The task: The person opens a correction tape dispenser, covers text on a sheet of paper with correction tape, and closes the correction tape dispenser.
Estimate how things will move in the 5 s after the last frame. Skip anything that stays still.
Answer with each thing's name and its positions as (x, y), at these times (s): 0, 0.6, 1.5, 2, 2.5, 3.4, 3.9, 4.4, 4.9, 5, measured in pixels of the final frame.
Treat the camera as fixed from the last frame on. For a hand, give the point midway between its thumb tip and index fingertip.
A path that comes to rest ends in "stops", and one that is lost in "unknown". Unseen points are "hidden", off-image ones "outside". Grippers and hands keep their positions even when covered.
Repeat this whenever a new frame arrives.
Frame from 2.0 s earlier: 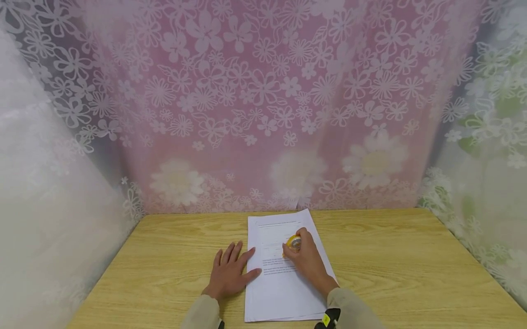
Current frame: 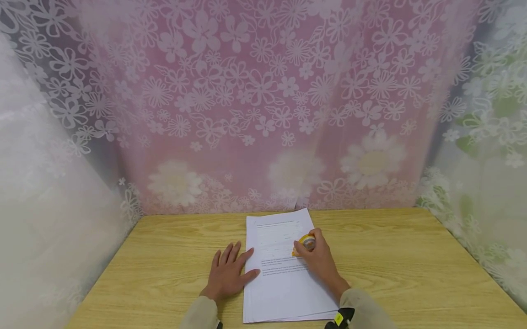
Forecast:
yellow correction tape dispenser: (305, 243) (302, 242) (308, 241) (311, 241) (314, 241) (325, 239) (320, 241) stops
right hand: (306, 238) (304, 239) (309, 238) (312, 239) (314, 238) (326, 231) (319, 236) stops

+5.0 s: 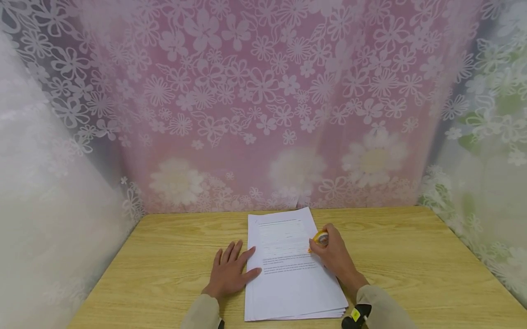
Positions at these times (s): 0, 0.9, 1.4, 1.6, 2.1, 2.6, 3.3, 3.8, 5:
yellow correction tape dispenser: (319, 239) (323, 236) (331, 237) (328, 237) (325, 236) (321, 237) (318, 237) (320, 236) (327, 237)
right hand: (320, 236) (324, 234) (330, 231) (329, 231) (325, 232) (321, 234) (320, 235) (321, 234) (326, 231)

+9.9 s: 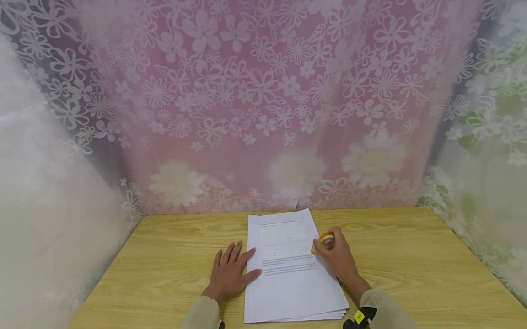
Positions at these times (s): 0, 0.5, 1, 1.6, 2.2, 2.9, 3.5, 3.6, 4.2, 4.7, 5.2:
yellow correction tape dispenser: (324, 240) (324, 239) (327, 239) (333, 239) (331, 238) (352, 241) (344, 244) (341, 244) (335, 244) (336, 239) (323, 232)
right hand: (324, 237) (325, 237) (327, 236) (337, 230) (335, 227) (352, 234) (346, 241) (342, 241) (336, 241) (338, 233) (330, 221)

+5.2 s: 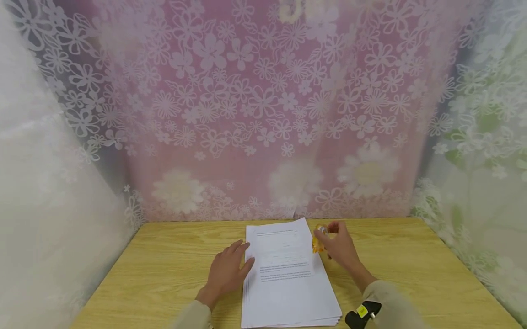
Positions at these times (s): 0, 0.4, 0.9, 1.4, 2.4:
yellow correction tape dispenser: (319, 239) (305, 242) (300, 244) (299, 246) (298, 248)
left hand: (258, 251) (291, 252) (298, 254) stops
right hand: (326, 228) (313, 230) (309, 235) (307, 237) (308, 240)

